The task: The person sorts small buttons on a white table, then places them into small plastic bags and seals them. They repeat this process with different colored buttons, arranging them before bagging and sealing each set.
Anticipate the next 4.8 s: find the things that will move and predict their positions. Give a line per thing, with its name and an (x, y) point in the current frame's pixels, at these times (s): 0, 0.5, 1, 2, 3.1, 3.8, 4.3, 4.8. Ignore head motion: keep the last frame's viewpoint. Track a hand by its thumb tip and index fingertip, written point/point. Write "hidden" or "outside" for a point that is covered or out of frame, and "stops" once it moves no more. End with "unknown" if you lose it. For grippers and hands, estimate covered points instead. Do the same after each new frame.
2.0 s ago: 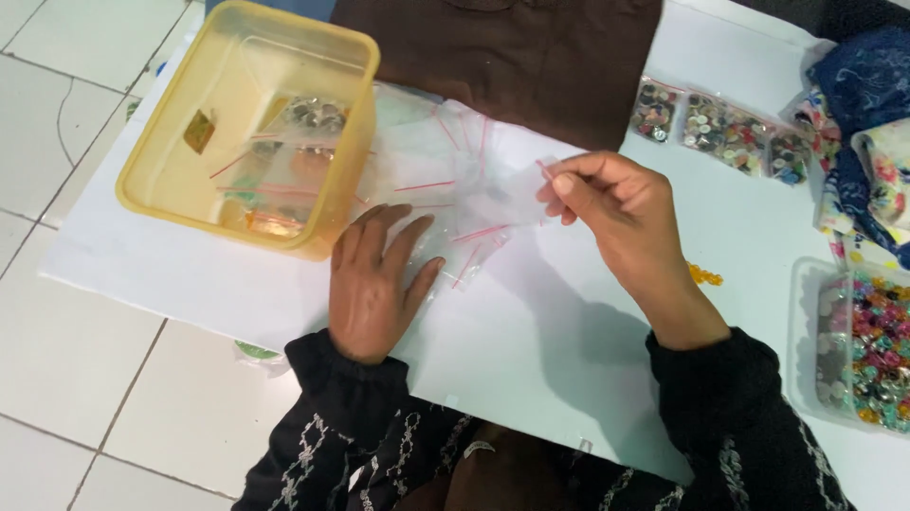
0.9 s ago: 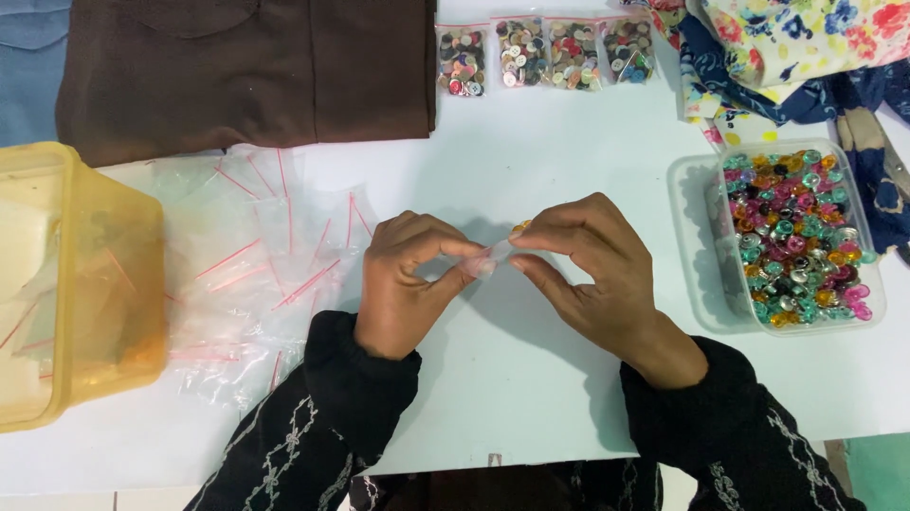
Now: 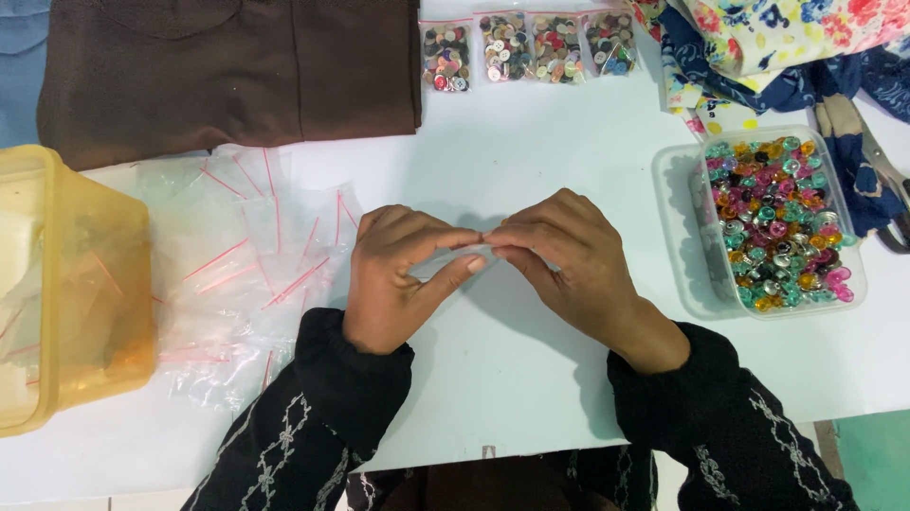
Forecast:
small clear zip bag with red seal: (483, 247) (475, 256) (482, 250) (472, 264) (456, 260) (455, 250) (444, 247) (444, 251)
left hand: (481, 257)/(480, 242) (476, 256)/(465, 249) (471, 249)/(478, 245) (488, 273)/(459, 268) (497, 292)/(483, 221) (477, 260)/(476, 206) (487, 255)/(470, 202) (478, 245)/(468, 212)
right hand: (498, 241)/(486, 236) (493, 247)/(487, 241) (500, 240)/(490, 242) (487, 258)/(478, 253) (486, 269)/(464, 261) (475, 270)/(465, 260) (477, 287)/(453, 249) (469, 304)/(450, 239)

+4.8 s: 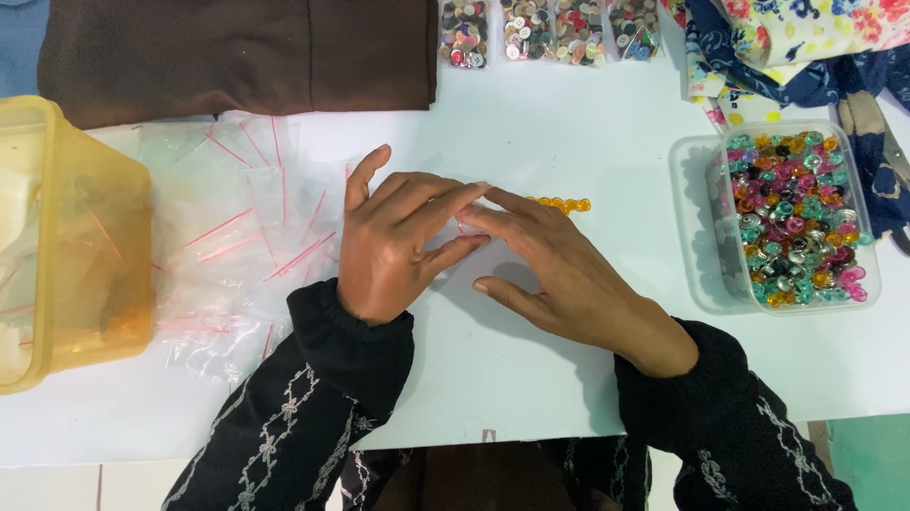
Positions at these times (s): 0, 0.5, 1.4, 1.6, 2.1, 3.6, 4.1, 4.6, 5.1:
small clear zip bag with red seal: (455, 227) (442, 188) (501, 200) (497, 200) (498, 211) (487, 195) (489, 197) (492, 203) (491, 206)
bunch of orange buttons: (560, 204) (560, 204) (552, 207) (547, 208) (536, 222) (534, 219) (548, 210) (560, 179) (507, 187)
left hand: (489, 224)/(481, 188) (465, 208)/(450, 154) (526, 229)/(519, 164) (522, 230)/(515, 166) (522, 234)/(520, 175) (512, 217)/(509, 161) (514, 222)/(512, 164) (520, 229)/(517, 172) (516, 228)/(520, 183)
right hand: (478, 283)/(462, 215) (561, 240)/(537, 172) (566, 210)/(556, 201) (564, 198)/(560, 186) (522, 196)/(503, 194) (551, 211)/(540, 201) (554, 205)/(543, 194) (559, 181)/(559, 167) (504, 197)/(501, 170)

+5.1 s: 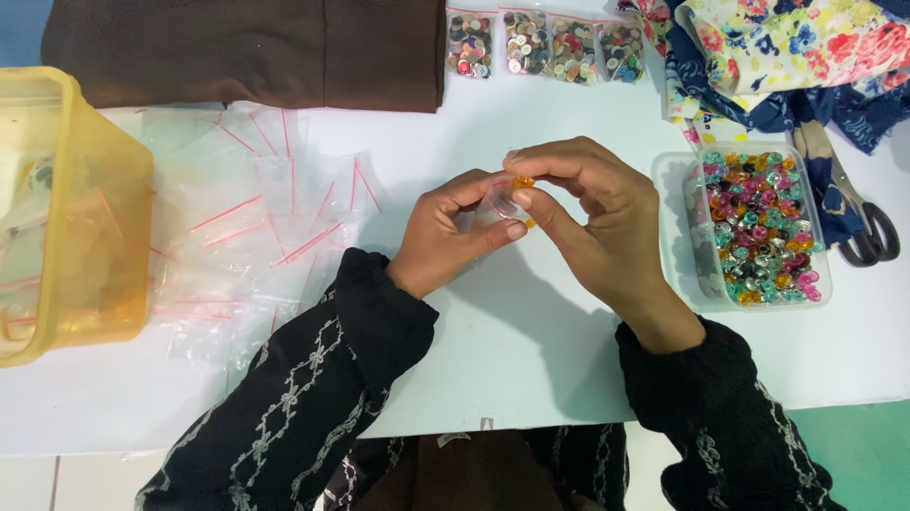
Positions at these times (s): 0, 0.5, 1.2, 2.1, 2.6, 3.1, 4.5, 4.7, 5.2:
small clear zip bag with red seal: (498, 204) (495, 208) (501, 209) (490, 213) (507, 219) (511, 224) (525, 198) (532, 194) (508, 182)
bunch of orange buttons: (522, 183) (477, 252) (481, 254) (482, 249) (503, 241) (510, 244) (516, 225) (524, 226) (508, 210)
left hand: (520, 226)/(525, 184) (518, 220)/(517, 176) (525, 230)/(524, 177) (494, 197)/(518, 174) (502, 204)/(502, 178) (513, 206)/(511, 196) (509, 211)/(505, 193) (514, 217)/(512, 199) (518, 220)/(511, 166)
right hand: (519, 192)/(517, 167) (546, 210)/(530, 192) (555, 206)/(545, 197) (546, 178)/(544, 154) (500, 220)/(507, 227) (522, 204)/(517, 197) (546, 179)/(533, 188) (557, 175)/(544, 184) (526, 202)/(510, 177)

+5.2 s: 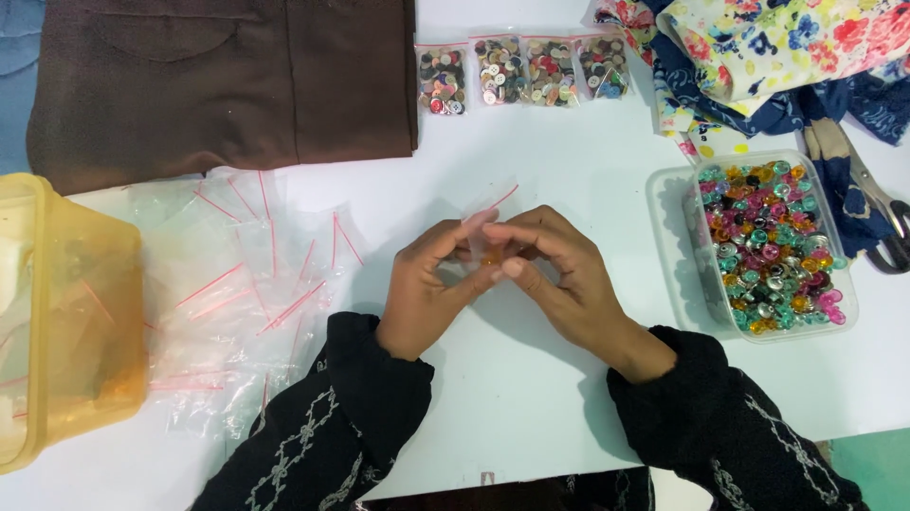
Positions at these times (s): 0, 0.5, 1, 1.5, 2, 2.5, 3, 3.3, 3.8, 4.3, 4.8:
small clear zip bag with red seal: (488, 231) (494, 254) (491, 258) (492, 258) (481, 246) (516, 210) (504, 252) (490, 259) (489, 267) (498, 256) (511, 219)
bunch of orange buttons: (491, 260) (491, 279) (487, 278) (488, 276) (475, 273) (496, 243) (482, 225) (487, 231) (490, 248) (495, 243) (514, 211)
left hand: (503, 268)/(490, 213) (495, 251)/(498, 238) (488, 250)/(484, 242) (485, 250)/(482, 245) (461, 232)/(469, 218) (487, 247)/(478, 203) (484, 245)/(475, 200) (484, 241)/(484, 209) (479, 240)/(484, 211) (494, 257)/(487, 213) (486, 251)/(473, 199)
right hand: (506, 255)/(489, 226) (515, 231)/(513, 227) (508, 247)/(507, 241) (509, 248)/(507, 244) (492, 259)/(491, 254) (497, 253)/(502, 237) (540, 224)/(521, 199) (508, 243)/(505, 222) (512, 234)/(498, 229) (516, 230)/(508, 223) (531, 222)/(538, 209)

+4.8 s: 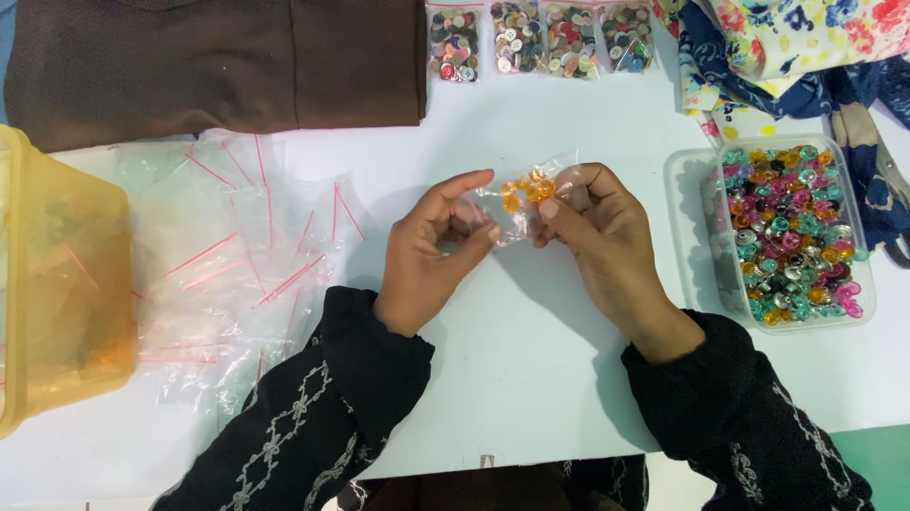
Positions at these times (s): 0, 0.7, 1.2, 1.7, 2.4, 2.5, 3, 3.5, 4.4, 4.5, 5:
small clear zip bag with red seal: (523, 199) (509, 214) (514, 257) (511, 253) (514, 230) (512, 230) (520, 205) (518, 194) (493, 223) (464, 236) outside
bunch of orange buttons: (528, 190) (516, 228) (519, 278) (513, 273) (511, 252) (503, 258) (511, 243) (509, 233) (480, 258) (449, 271) outside
left hand: (495, 232)/(485, 177) (467, 203)/(461, 166) (500, 234)/(496, 189) (508, 235)/(504, 230) (507, 235)/(507, 227) (497, 223)/(498, 224) (503, 230)/(499, 203) (503, 234)/(494, 191) (471, 250)/(472, 207) (440, 267)/(438, 223) outside
right hand: (545, 203)/(552, 189) (518, 216)/(516, 201) (509, 234)/(510, 226) (513, 234)/(517, 227) (547, 197)/(528, 211) (542, 199)/(524, 204) (526, 212)/(519, 204) (520, 219)/(519, 209) (497, 226)/(491, 223) (473, 244)/(473, 237) outside

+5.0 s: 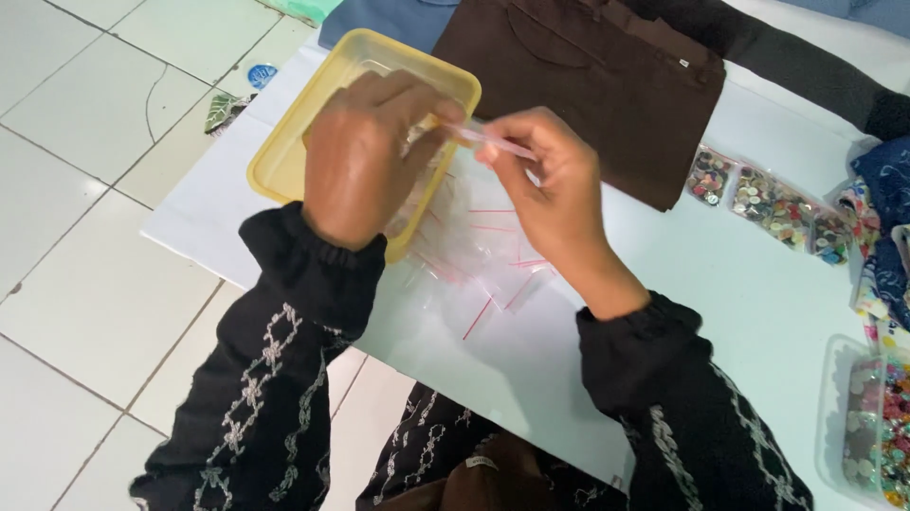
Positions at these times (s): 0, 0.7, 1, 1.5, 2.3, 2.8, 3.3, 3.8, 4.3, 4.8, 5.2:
small clear zip bag with red seal: (483, 139) (438, 156) hidden hidden hidden hidden hidden hidden hidden hidden hidden
bunch of orange buttons: (485, 150) (444, 150) hidden hidden hidden hidden hidden hidden hidden hidden hidden
left hand: (444, 126)/(453, 118) (421, 165)/(454, 146) (653, 220)/(683, 191) outside outside (898, 447)/(902, 451) outside (886, 402)/(884, 412) outside (909, 431)/outside outside
right hand: (485, 147)/(485, 145) (516, 234)/(499, 188) (649, 342)/(663, 290) outside outside outside outside outside outside outside outside

